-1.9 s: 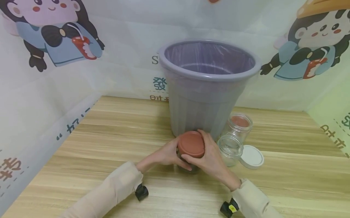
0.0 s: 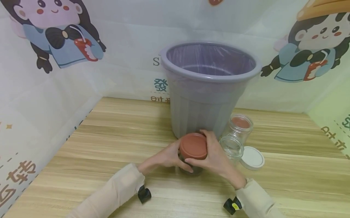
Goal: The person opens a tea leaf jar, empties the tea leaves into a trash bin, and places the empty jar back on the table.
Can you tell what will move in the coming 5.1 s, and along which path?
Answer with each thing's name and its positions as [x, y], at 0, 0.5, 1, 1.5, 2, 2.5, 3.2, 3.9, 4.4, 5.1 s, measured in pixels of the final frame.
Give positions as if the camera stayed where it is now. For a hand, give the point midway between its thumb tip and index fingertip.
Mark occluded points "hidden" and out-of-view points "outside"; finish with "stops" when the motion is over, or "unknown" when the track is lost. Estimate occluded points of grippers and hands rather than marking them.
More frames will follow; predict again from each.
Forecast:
red-brown jar lid: [194, 147] [194, 146] [195, 147] [194, 146] [193, 146] [195, 147] [194, 146] [194, 147] [195, 146] [210, 144]
right hand: [188, 142] [187, 143] [188, 143] [187, 141] [186, 143] [187, 143] [187, 142] [187, 143] [188, 142] [200, 140]

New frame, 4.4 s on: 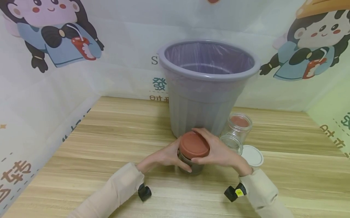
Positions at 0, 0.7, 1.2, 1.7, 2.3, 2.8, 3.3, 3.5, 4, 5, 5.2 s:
clear tea jar: [191, 161] [192, 156] [193, 155] [193, 156] [191, 155] [187, 154] [184, 155] [183, 155] [182, 154] [165, 143] [160, 137]
red-brown jar lid: [194, 145] [209, 143] [239, 151] [247, 173] [216, 179] [210, 174] [208, 171] [207, 170] [206, 168] stops
left hand: [189, 149] [186, 152] [186, 151] [187, 152] [185, 151] [182, 149] [179, 150] [178, 150] [178, 150] [163, 139] [158, 134]
right hand: [187, 142] [199, 140] [225, 147] [231, 169] [206, 173] [200, 169] [198, 165] [197, 165] [197, 163] [208, 142] [221, 132]

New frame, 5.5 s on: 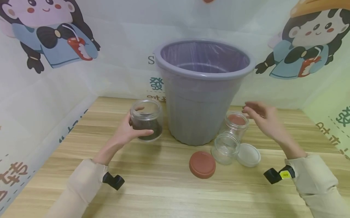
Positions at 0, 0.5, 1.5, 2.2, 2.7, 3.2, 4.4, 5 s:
clear tea jar: [147, 121] [133, 86] [145, 32] [168, 27] [174, 25] [177, 21] [178, 21] [182, 20]
left hand: [146, 118] [133, 87] [140, 39] [160, 33] [166, 28] [168, 16] [177, 10] [185, 9]
right hand: [235, 107] [247, 69] [234, 60] [230, 64] [236, 65] stops

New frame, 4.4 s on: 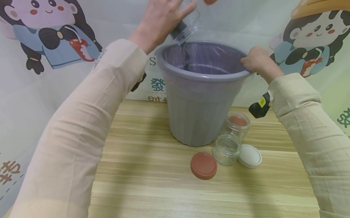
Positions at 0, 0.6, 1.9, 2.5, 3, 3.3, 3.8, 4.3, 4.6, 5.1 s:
clear tea jar: [180, 22] [184, 21] [190, 26] [191, 32] [191, 37] [190, 38] [192, 41] [189, 41] [190, 39] [191, 37]
left hand: [179, 12] [187, 11] [189, 25] [191, 39] [190, 45] [185, 44] [185, 47] [181, 45] [185, 43] [193, 46]

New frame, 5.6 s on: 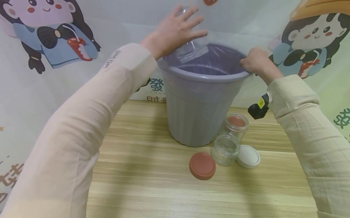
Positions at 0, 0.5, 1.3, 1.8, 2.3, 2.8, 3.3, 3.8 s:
clear tea jar: [189, 35] [185, 32] [146, 22] [129, 53] [141, 100] [157, 126] [166, 140] [171, 143]
left hand: [188, 37] [180, 31] [145, 26] [132, 56] [141, 100] [155, 125] [163, 137] [168, 140]

